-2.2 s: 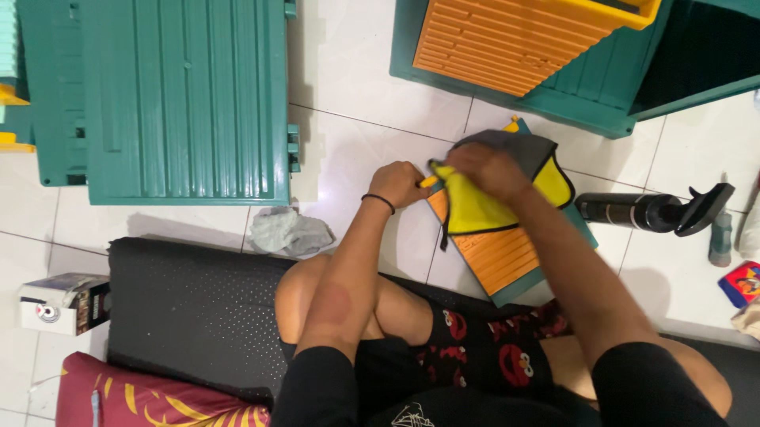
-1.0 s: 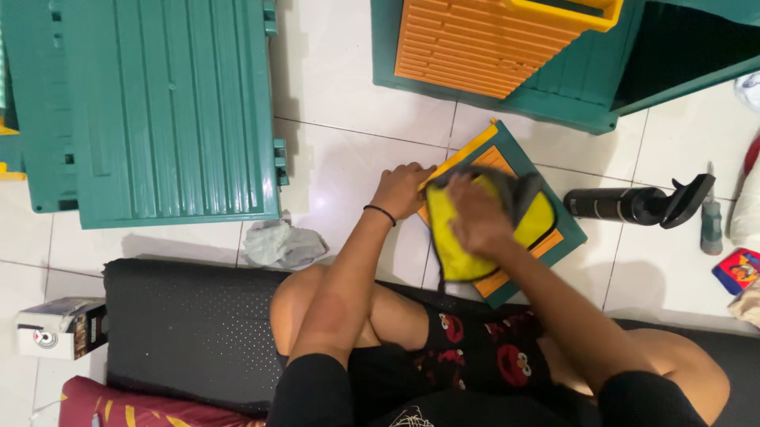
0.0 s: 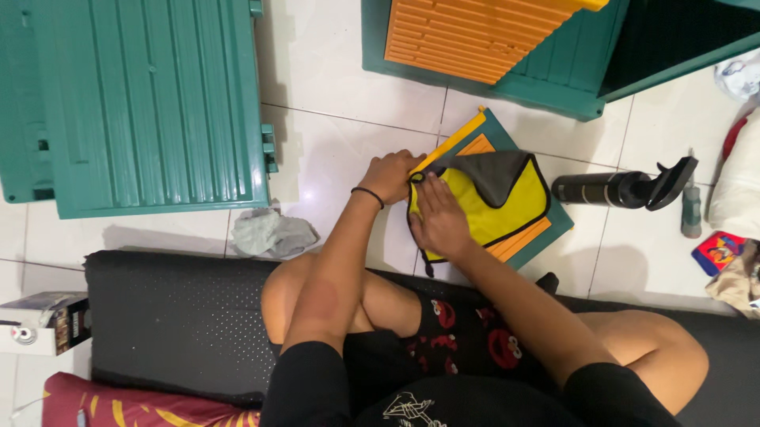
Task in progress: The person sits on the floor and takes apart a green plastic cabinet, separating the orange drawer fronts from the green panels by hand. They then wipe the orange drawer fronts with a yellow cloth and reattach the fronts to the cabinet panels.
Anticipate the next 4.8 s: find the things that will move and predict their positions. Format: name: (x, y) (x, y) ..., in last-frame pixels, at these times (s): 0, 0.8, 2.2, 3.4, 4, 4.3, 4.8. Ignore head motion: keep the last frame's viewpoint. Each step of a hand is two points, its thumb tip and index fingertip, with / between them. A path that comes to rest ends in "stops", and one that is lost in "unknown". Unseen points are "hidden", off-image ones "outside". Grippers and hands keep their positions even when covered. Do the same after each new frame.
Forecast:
yellow and gray cloth: (480, 206) (477, 200) (513, 215) (459, 221) (460, 219) (484, 216) (497, 211)
orange drawer front with green frame and yellow edge: (487, 199) (485, 201) (490, 195) (451, 190) stops
left hand: (410, 186)/(426, 156) (419, 172)/(425, 162) (417, 177)/(421, 165) (411, 167)/(396, 119) stops
right hand: (418, 205)/(422, 173) (444, 187)/(440, 165) (491, 212)/(507, 178) (406, 211)/(405, 197) (438, 205)/(441, 195) (454, 201)/(458, 188) (493, 200)/(512, 174)

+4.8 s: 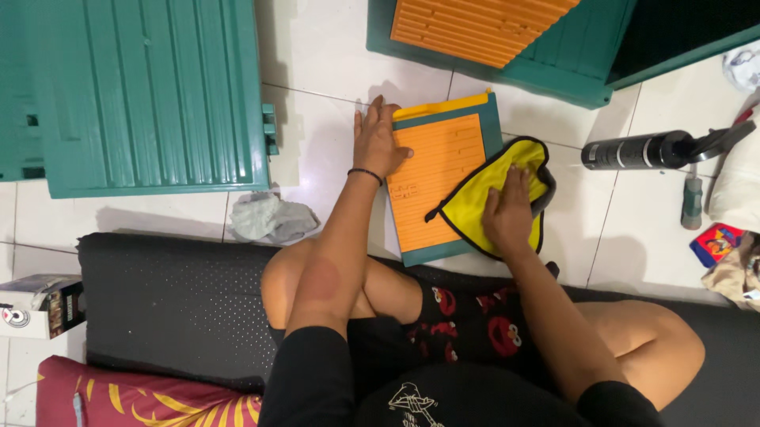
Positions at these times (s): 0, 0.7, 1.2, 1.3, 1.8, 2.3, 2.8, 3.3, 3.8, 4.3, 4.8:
yellow and gray cloth: (499, 199) (483, 196) (500, 193) (504, 197) (459, 180) (497, 228) (502, 208) (499, 166) (479, 222) (500, 217) (504, 218)
orange drawer front with green frame and yellow edge: (446, 179) (446, 180) (447, 179) (449, 180) (449, 180) (449, 180) (437, 172) (435, 173) (438, 171) (441, 167) (440, 165)
left hand: (412, 154)/(398, 108) (410, 156)/(396, 111) (410, 156)/(396, 111) (410, 156)/(397, 112) (412, 156)/(397, 109) (411, 156)/(396, 111) (446, 184)/(442, 138) (442, 184)/(438, 136) (454, 187)/(445, 139) (458, 184)/(446, 135) (454, 180)/(441, 133)
right hand: (495, 188)/(515, 161) (476, 177)/(475, 166) (503, 176)/(509, 159) (514, 180)/(518, 165) (426, 183)/(428, 143) (483, 231)/(497, 198) (476, 196)/(483, 162) (458, 167)/(472, 125) (425, 239)/(445, 202) (458, 225)/(488, 190) (469, 218)/(503, 185)

